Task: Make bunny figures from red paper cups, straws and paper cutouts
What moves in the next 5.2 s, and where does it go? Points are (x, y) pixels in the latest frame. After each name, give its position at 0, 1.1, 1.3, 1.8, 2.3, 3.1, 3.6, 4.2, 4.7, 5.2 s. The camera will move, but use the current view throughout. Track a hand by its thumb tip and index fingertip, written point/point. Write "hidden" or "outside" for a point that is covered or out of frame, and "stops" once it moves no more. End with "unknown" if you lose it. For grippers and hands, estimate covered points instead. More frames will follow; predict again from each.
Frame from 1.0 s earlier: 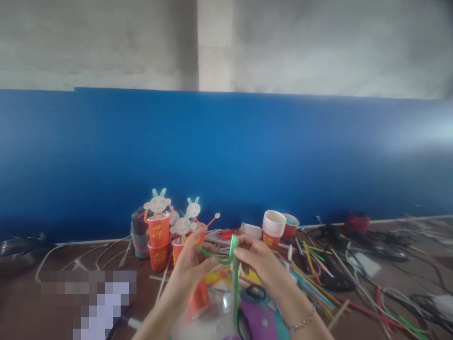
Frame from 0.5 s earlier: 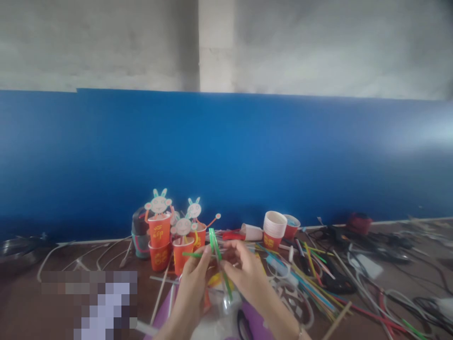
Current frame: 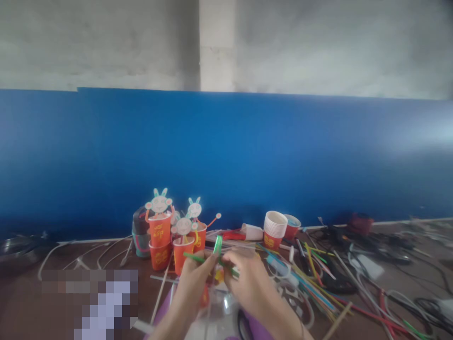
green bendy straw bundle: (217, 255) (244, 245) (254, 238) (253, 240) (241, 249) (238, 252) (241, 243) (237, 251) (238, 244) (232, 249)
red paper cup: (204, 297) (197, 291) (199, 294) (225, 264) (225, 264) (227, 263) (225, 262) (223, 260) (221, 278) hidden
left hand: (221, 252)/(219, 266) (194, 269)/(194, 267) (197, 273)/(207, 276) (214, 277)/(229, 286) (215, 275)/(228, 287) (215, 273)/(228, 283) (211, 271)/(225, 279) (209, 269)/(222, 281) (213, 277)/(223, 280) unknown
right hand: (230, 270)/(222, 272) (246, 229)/(244, 234) (257, 224)/(255, 229) (255, 241)/(249, 240) (243, 252)/(235, 248) (240, 256)/(231, 253) (243, 246)/(237, 243) (240, 252)/(234, 250) (238, 246)/(235, 240) (232, 253)/(229, 249)

